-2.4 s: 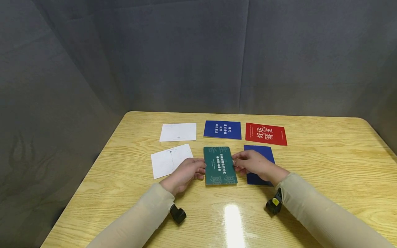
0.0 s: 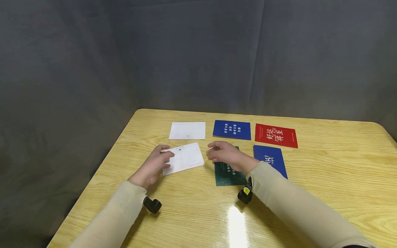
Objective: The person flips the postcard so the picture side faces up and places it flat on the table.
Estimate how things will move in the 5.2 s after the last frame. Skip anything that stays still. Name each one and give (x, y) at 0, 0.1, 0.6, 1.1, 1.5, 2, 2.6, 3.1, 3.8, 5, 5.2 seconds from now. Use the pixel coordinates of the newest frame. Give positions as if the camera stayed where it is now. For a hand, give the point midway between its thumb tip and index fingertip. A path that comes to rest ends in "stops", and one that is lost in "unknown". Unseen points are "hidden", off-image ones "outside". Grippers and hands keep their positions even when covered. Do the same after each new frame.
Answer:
left hand: (174, 150) (172, 150) (164, 151) (161, 151) (162, 151) (164, 151) (164, 151) (165, 151) (166, 151) (166, 154) (166, 155)
right hand: (208, 148) (207, 148) (202, 149) (201, 149) (201, 150) (202, 150) (205, 149) (206, 148) (207, 147) (200, 155) (198, 157)

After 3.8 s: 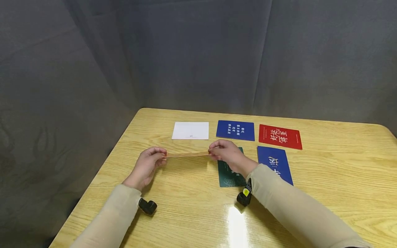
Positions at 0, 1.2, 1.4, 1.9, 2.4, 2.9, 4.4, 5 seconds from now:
orange postcard with white back: (187, 155) (188, 162) stops
left hand: (169, 151) (169, 154) (169, 155) (168, 139) (170, 127) (172, 126) (176, 124) (173, 127)
right hand: (210, 148) (204, 156) (201, 158) (204, 150) (207, 134) (207, 127) stops

